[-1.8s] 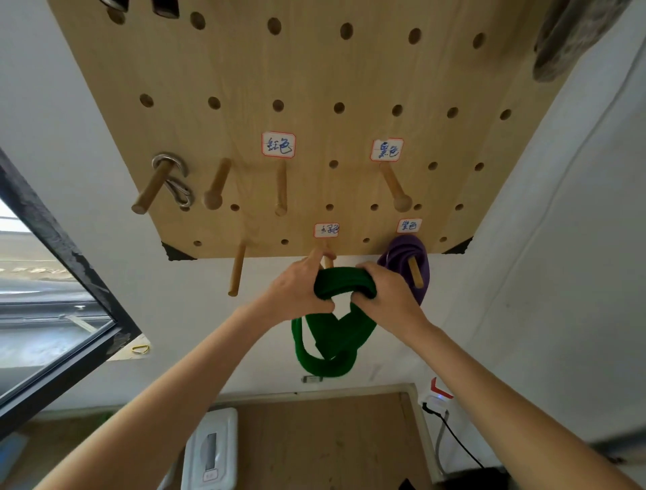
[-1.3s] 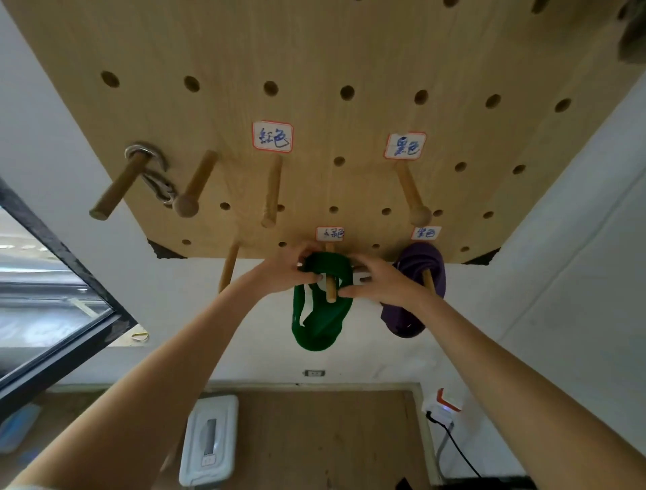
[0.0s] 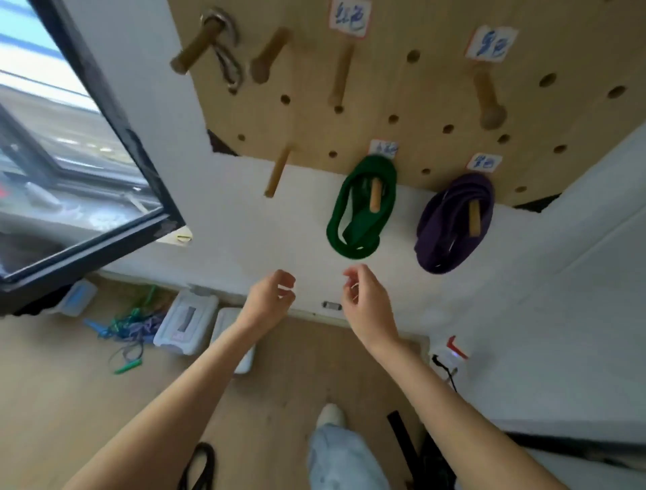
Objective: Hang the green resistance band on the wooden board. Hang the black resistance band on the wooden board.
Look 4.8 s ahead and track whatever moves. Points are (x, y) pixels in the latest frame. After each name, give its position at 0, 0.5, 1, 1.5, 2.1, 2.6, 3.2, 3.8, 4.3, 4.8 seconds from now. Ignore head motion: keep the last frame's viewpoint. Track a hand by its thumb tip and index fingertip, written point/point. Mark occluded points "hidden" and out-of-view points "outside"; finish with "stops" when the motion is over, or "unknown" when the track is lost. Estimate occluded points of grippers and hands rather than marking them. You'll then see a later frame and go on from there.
wide black resistance band: hidden (183, 489) (183, 489) (203, 478) (194, 476) (150, 487) outside outside (195, 460) (432, 303)
left hand: (288, 294)/(291, 284) outside outside outside outside (113, 485)/(109, 478) outside outside/(26, 489) (219, 408)/(238, 390) (404, 238)/(413, 215)
right hand: (346, 285)/(343, 275) outside outside outside (224, 489)/(229, 488) (203, 462)/(200, 454) (193, 435)/(199, 428) outside (249, 406)/(260, 354) (445, 226)/(443, 229)

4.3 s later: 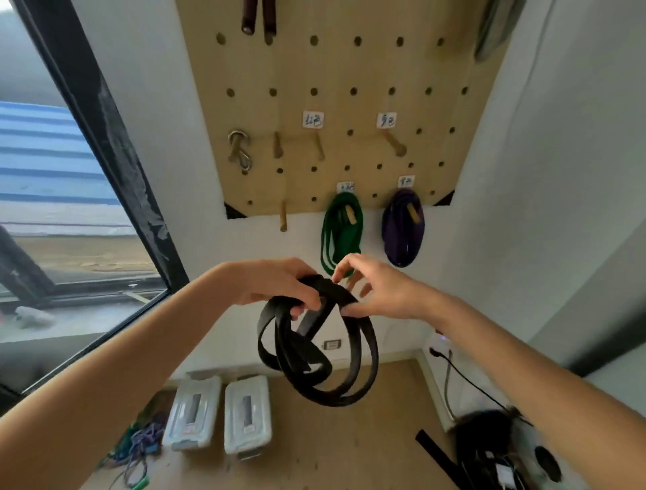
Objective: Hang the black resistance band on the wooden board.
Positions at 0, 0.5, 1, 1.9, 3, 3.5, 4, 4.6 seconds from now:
wide black resistance band: (317, 340) (403, 236) (407, 177) (391, 170) (389, 173) (373, 187) stops
left hand: (320, 311)/(323, 308) (378, 216)/(378, 205) (394, 141)/(391, 131) (380, 151)/(366, 150) (373, 209)/(357, 189) (276, 401)/(275, 397) outside outside
right hand: (333, 310)/(330, 282) (394, 200)/(394, 200) (407, 138)/(409, 130) (394, 159)/(400, 147) (396, 209)/(405, 192) (327, 361)/(320, 361) outside outside

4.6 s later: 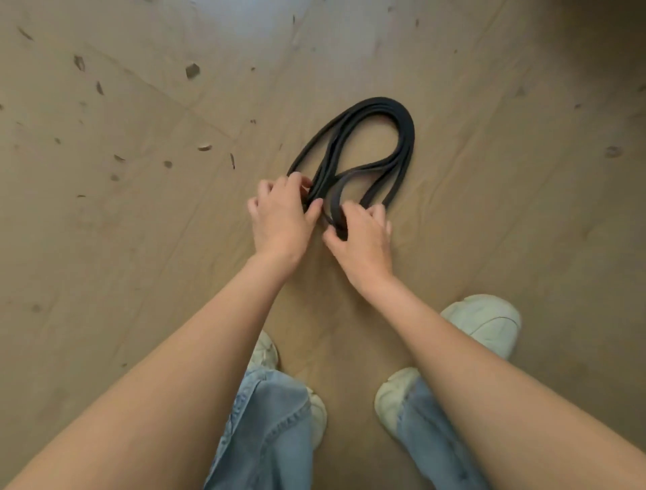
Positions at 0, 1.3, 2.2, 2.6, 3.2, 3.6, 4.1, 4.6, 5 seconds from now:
knotted black resistance band: (355, 162) (351, 168) (353, 166) (403, 110) hidden hidden hidden hidden hidden
left hand: (316, 193)/(308, 182) (317, 193)/(302, 186) (297, 157)/(299, 165) outside/(422, 8) unknown
right hand: (330, 224)/(338, 220) (322, 178)/(335, 189) (335, 179)/(361, 190) (500, 134)/(477, 129) unknown

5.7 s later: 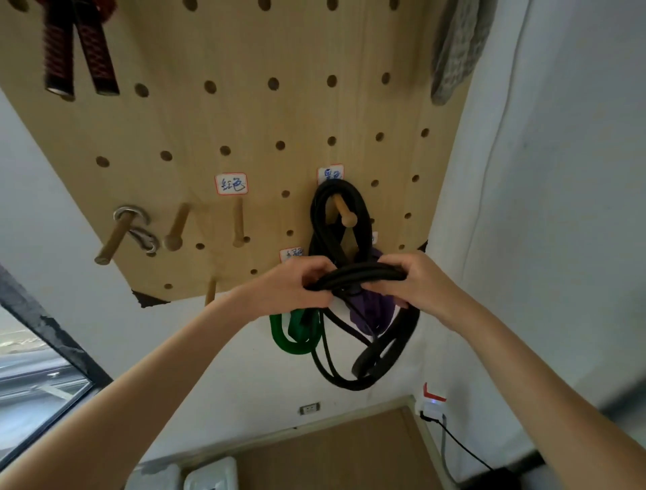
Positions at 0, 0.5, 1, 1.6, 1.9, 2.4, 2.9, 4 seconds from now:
knotted black resistance band: (361, 323) (348, 242) (341, 243) (344, 242) (339, 240) (339, 245) (333, 247) (344, 240)
left hand: (333, 297)/(343, 286) (332, 204)/(335, 194) (330, 227)/(303, 204) (336, 213)/(325, 203) (333, 230)/(300, 205) (322, 244)/(308, 236) (333, 271)/(310, 266) (316, 239)/(323, 221)
right hand: (361, 283)/(363, 284) (352, 206)/(356, 220) (350, 215)/(353, 200) (354, 226)/(357, 213) (347, 215)/(348, 196) (357, 253)/(360, 241) (349, 252)/(356, 235) (356, 212)/(347, 201)

